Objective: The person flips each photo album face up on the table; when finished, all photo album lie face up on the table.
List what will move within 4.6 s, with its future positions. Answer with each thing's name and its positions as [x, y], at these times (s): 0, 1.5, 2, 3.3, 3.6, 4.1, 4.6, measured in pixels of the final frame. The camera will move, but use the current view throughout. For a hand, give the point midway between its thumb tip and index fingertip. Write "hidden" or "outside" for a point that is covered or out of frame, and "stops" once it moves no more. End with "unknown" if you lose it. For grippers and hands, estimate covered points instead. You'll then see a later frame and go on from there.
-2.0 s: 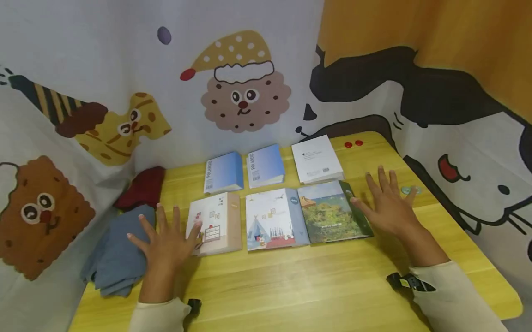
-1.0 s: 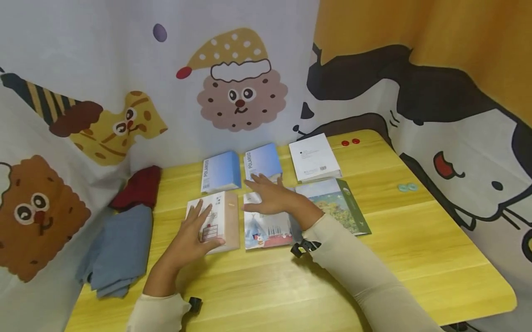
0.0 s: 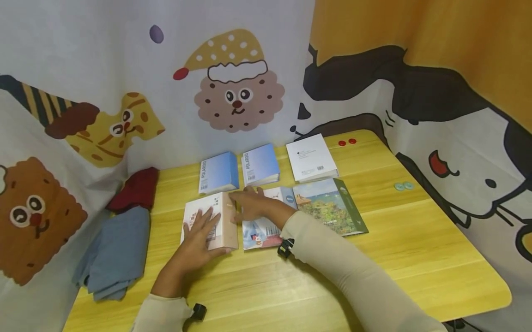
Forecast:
left hand: [224, 232] [211, 218] [202, 217] [186, 231] [186, 234] [192, 230] [200, 225]
right hand: [230, 207] [226, 194] [215, 202] [213, 227] [214, 230] [216, 227] [243, 205]

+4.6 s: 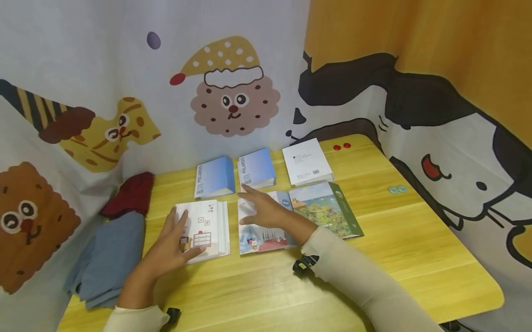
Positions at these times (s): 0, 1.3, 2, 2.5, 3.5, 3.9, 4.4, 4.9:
white and blue photo album with tent illustration: [267, 225] [267, 225] [267, 225] [267, 222] [270, 220] [273, 215] [275, 207] [270, 211]
left hand: [196, 229] [275, 230] [278, 233] [278, 232] [274, 231] [276, 227] [274, 219] [267, 220]
right hand: [239, 208] [285, 199] [282, 200] [283, 202] [279, 198] [279, 193] [281, 193] [278, 213]

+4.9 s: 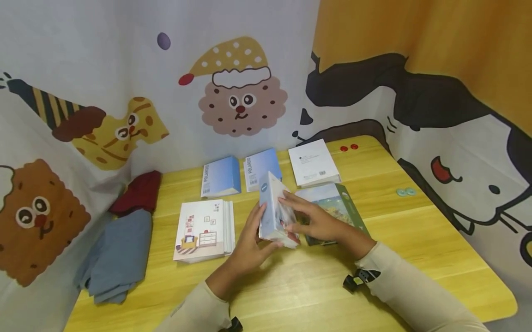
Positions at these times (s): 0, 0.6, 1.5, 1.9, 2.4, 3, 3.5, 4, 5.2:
white and blue photo album with tent illustration: [277, 211] [271, 218] [267, 222] stops
left hand: [273, 220] [257, 223] [262, 226] [282, 221] [316, 223] [343, 228] unknown
right hand: [284, 214] [284, 223] [277, 225] [292, 211] [328, 195] [342, 192] [344, 193] [347, 190] [344, 195]

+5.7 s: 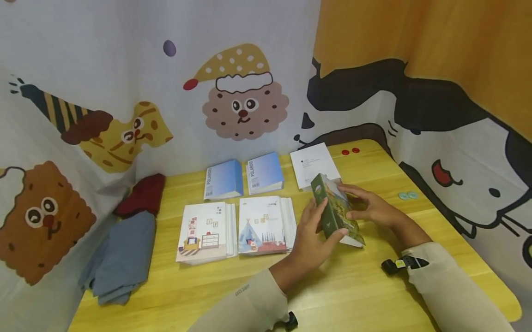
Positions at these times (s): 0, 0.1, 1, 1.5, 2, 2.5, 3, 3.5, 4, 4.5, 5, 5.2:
green landscape photo album: [337, 210] [337, 211] [332, 219] stops
blue gradient Polaroid photo album: [223, 179] [223, 179] [223, 179] [223, 179] [223, 179] [223, 179] [223, 179] [223, 178] [224, 178] [225, 177] [229, 169] [229, 167]
left hand: [338, 214] [337, 214] [328, 227] [324, 225] [303, 208] [262, 187] [234, 181] [231, 182] [230, 183] [230, 183] [228, 169] [226, 168]
right hand: [344, 202] [344, 202] [332, 210] [328, 210] [322, 200] [293, 194] [271, 187] [254, 186] [245, 192] [239, 200] [236, 186] [234, 185]

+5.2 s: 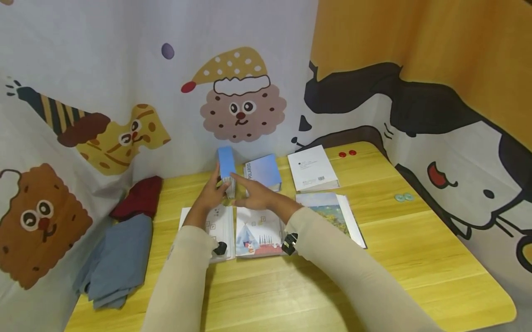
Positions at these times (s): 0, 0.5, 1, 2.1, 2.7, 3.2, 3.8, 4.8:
blue gradient Polaroid photo album: [227, 169] [223, 172] [220, 177] [222, 182] stops
left hand: [223, 170] [218, 174] [211, 178] [219, 181] [249, 176] [264, 181] [266, 181] [258, 166]
right hand: [231, 187] [230, 193] [234, 193] [256, 181] [269, 173] [272, 176] [277, 169] [268, 173]

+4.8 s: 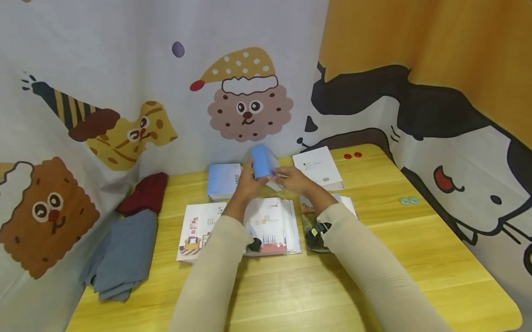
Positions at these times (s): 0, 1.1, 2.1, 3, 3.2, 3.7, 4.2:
white photo album with small text: [318, 169] [318, 169] [318, 169] [318, 170] [318, 169] [320, 162] [320, 155]
left hand: [263, 166] [258, 179] [293, 181] unknown
right hand: [274, 173] [275, 187] [309, 164] [332, 169] [331, 170] [335, 158] [331, 156]

